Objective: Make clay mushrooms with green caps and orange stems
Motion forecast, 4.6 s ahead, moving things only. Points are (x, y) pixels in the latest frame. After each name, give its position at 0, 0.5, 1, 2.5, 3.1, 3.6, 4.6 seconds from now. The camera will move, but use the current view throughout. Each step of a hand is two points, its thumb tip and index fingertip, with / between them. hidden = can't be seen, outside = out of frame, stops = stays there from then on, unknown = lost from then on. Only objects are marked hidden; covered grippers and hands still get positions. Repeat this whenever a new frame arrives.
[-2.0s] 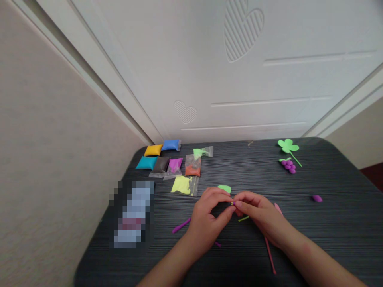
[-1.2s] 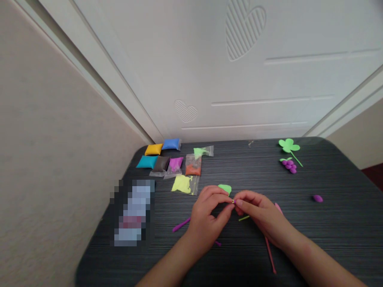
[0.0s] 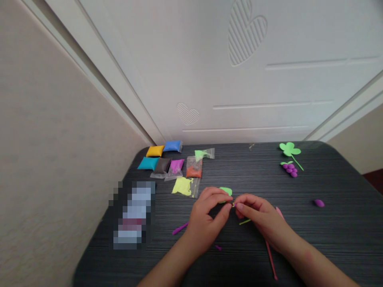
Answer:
tiny purple and yellow clay decoration: (233, 206) (233, 207) (233, 208) (233, 208) (233, 210) (235, 213) (255, 194)
left hand: (228, 208)/(233, 201) (233, 212)/(233, 194) (232, 212)/(234, 197) (231, 212)/(237, 198) (234, 214)/(230, 190) (237, 219)/(235, 195) (226, 212)/(224, 212)
right hand: (237, 206)/(234, 210) (237, 207)/(234, 212) (237, 208)/(233, 211) (236, 207)/(233, 212) (243, 215)/(237, 211) (243, 220)/(234, 214) (262, 199)/(256, 197)

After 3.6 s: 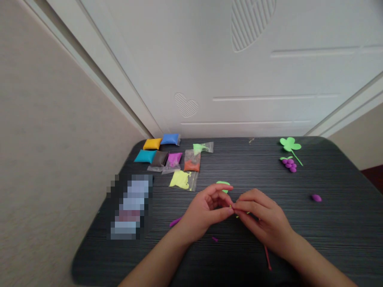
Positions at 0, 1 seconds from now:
tiny purple and yellow clay decoration: (232, 207) (253, 189)
left hand: (234, 213)/(232, 190) (224, 206)/(221, 206)
right hand: (240, 214)/(231, 208) (260, 194)/(254, 191)

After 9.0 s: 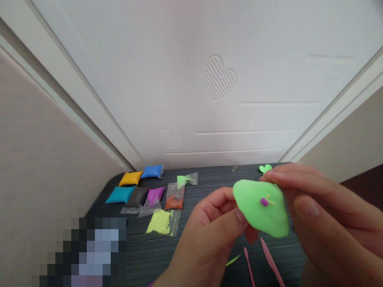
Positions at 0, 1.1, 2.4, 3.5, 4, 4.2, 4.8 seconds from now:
clay mushroom with green cap and orange stem: (261, 209) (261, 209) (253, 201) (235, 174) (234, 175) (234, 175) (230, 173)
tiny purple and yellow clay decoration: (266, 202) (266, 198) (278, 208) (232, 164) (231, 163) (232, 164) (232, 170)
left hand: (254, 204)/(259, 202) (254, 205)/(258, 200) (254, 211)/(242, 194) (226, 178)/(232, 179) (226, 178)/(234, 178) (227, 178)/(234, 178) (224, 178)/(228, 173)
right hand: (298, 201)/(281, 180) (283, 200)/(272, 187) (280, 214)/(285, 189) (249, 167)/(239, 156) (244, 168)/(236, 159) (245, 170)/(236, 160) (246, 168)/(238, 158)

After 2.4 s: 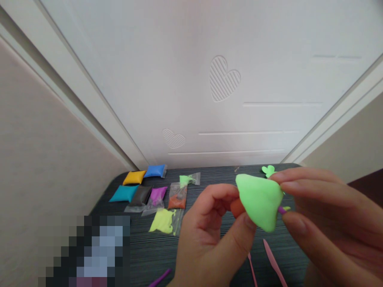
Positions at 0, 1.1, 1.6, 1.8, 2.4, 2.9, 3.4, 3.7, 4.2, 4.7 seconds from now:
clay mushroom with green cap and orange stem: (257, 203) (238, 174) (237, 175) (237, 175) (233, 173) (234, 176) (231, 176) (222, 184) stops
tiny purple and yellow clay decoration: (283, 210) (235, 165) (235, 164) (235, 165) (235, 171) (237, 176) (230, 176) (219, 183) stops
left hand: (259, 212)/(247, 195) (229, 179)/(235, 179) (229, 178)/(237, 179) (230, 179)/(237, 179) (227, 178)/(231, 173) (228, 179)/(231, 173) (197, 167)/(194, 159) (173, 163)/(173, 156) (176, 164)/(178, 158) (177, 164)/(180, 159)
right hand: (285, 215)/(290, 191) (253, 168)/(242, 157) (248, 169)/(239, 160) (248, 171)/(240, 161) (249, 169)/(242, 158) (248, 174)/(239, 165) (238, 174)/(232, 169) (225, 181)/(221, 179) (223, 183)/(220, 180) (224, 184)/(221, 183)

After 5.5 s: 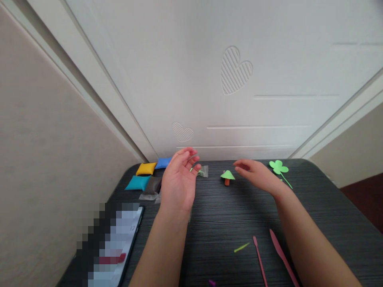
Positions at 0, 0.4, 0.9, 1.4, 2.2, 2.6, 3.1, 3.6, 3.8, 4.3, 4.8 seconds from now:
purple clay rod: hidden (177, 266) (177, 266) (190, 249) (211, 209) stops
small purple clay scrap: (212, 282) (212, 282) outside (223, 261) (229, 224) (228, 228) stops
left hand: (188, 154)/(190, 150) (155, 166)/(163, 159) (176, 244)/(185, 230) (189, 250)/(194, 248) (229, 226)/(229, 224) (226, 226)/(228, 229) (227, 230)/(228, 228) (229, 230)/(228, 228) (230, 232)/(228, 229) (226, 227)/(225, 233) (230, 227)/(228, 226)
right hand: (238, 169)/(233, 166) (247, 192)/(236, 183) outside (234, 225)/(231, 222) (234, 230)/(230, 228) (236, 231)/(231, 226) (236, 231)/(229, 229) (236, 231)/(230, 230) (236, 231)/(230, 230) (260, 200)/(256, 195) (262, 189)/(259, 186)

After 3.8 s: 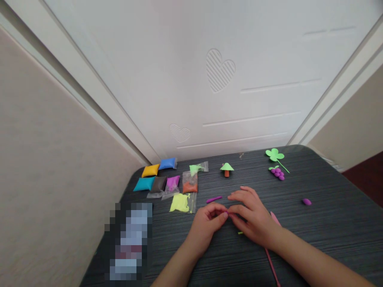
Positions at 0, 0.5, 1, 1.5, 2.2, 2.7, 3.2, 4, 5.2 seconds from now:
small purple clay scrap: (228, 213) (227, 213) (227, 213) (209, 209) (214, 215) (219, 219) (220, 220) hidden hidden
pink plastic clay knife: (276, 219) (276, 219) (276, 219) (276, 219) (276, 219) (276, 219) (276, 219) (292, 244) (292, 248)
left hand: (229, 216)/(229, 215) (226, 212)/(226, 219) (230, 212)/(229, 213) (207, 206)/(211, 216) (217, 212)/(218, 215) (217, 218)/(220, 220) (221, 220)/(223, 224) (232, 261)/(233, 252) outside/(234, 255)
right hand: (235, 215)/(229, 214) (254, 184)/(251, 181) (257, 176)/(255, 174) (257, 175)/(255, 173) (254, 177)/(253, 175) (260, 178)/(254, 173) (258, 176)/(253, 174) (297, 250)/(289, 240) (301, 251)/(297, 250)

